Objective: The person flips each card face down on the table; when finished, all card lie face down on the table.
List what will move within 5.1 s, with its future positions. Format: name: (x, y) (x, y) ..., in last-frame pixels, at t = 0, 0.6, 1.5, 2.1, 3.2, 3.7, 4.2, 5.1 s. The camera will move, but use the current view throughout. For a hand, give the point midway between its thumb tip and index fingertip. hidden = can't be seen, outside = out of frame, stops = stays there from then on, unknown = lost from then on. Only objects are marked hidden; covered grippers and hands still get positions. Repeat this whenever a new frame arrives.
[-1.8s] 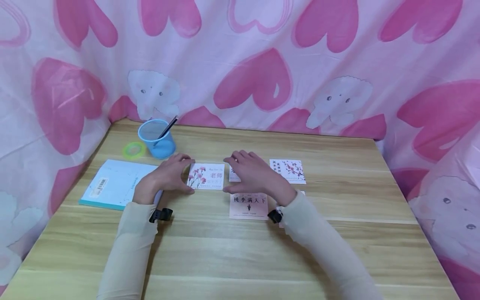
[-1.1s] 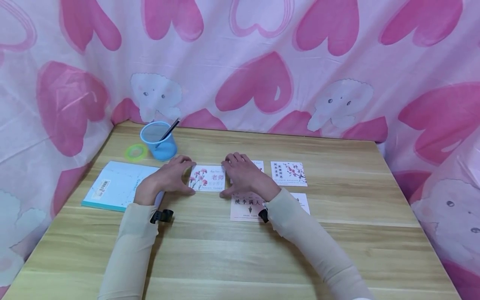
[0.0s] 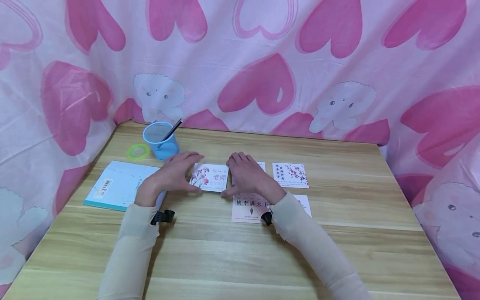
card with pink flowers and pink lettering: (209, 178) (215, 176) (212, 167) (207, 180) stops
left hand: (203, 175) (222, 176) (207, 160) (195, 179) (214, 171) (237, 172) (238, 172) (248, 172)
right hand: (225, 180) (222, 177) (218, 179) (222, 186) (253, 166) (265, 173) stops

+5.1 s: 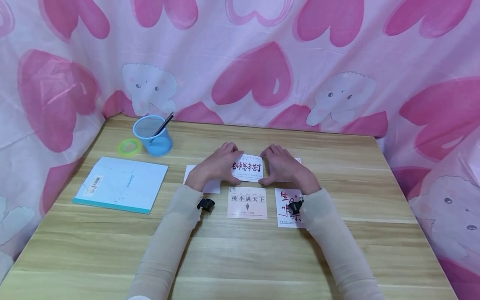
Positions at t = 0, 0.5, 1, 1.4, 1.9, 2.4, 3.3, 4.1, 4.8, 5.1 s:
white card with a line of dark red characters: (247, 167) (246, 166) (249, 165) (252, 160) (251, 156) (246, 162) (247, 170) stops
left hand: (243, 168) (244, 167) (252, 167) (255, 157) (252, 155) (240, 160) (239, 170) (239, 170) (275, 169) (278, 170)
right hand: (260, 170) (260, 170) (261, 167) (256, 166) (256, 168) (264, 168) (263, 172) (267, 170) (300, 169) (299, 170)

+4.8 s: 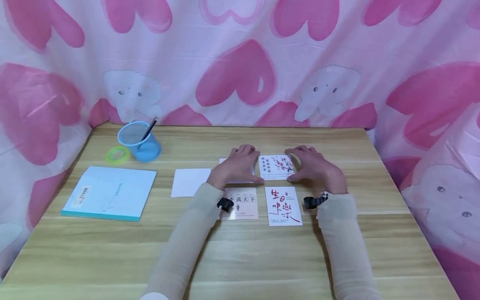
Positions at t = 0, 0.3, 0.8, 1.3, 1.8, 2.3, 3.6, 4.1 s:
card with red plum blossoms and black text: (277, 167) (277, 166) (277, 165) (276, 161) (276, 156) (275, 156) (276, 168) (275, 168)
left hand: (263, 168) (267, 168) (267, 166) (271, 164) (276, 158) (275, 150) (263, 167) (262, 161)
right hand: (288, 166) (288, 167) (289, 164) (286, 161) (282, 158) (277, 159) (287, 170) (286, 164)

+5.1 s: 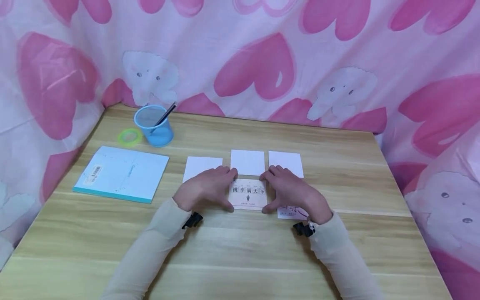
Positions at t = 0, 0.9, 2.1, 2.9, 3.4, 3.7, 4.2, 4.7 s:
pale pink card with black characters: (248, 194) (251, 190) (255, 181) (249, 179) (250, 194) stops
left hand: (235, 196) (244, 191) (257, 176) (241, 179) (240, 196) (240, 197) (241, 196) (256, 195)
right hand: (263, 197) (265, 192) (258, 183) (263, 186) (262, 198) (262, 198) (263, 197) (285, 185)

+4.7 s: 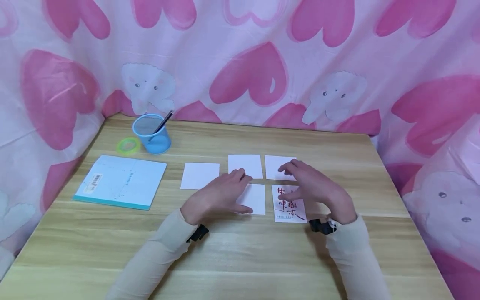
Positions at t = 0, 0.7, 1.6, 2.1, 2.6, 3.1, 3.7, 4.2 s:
white birthday card with large red calligraphy: (289, 203) (289, 204) (289, 202) (289, 202) (290, 204) (289, 199) (292, 192) (296, 189)
left hand: (252, 198) (280, 208) (282, 208) (283, 205) (289, 207) (287, 200) (293, 194) (300, 189)
right hand: (281, 187) (298, 207) (297, 204) (295, 204) (295, 206) (296, 201) (299, 193) (296, 190)

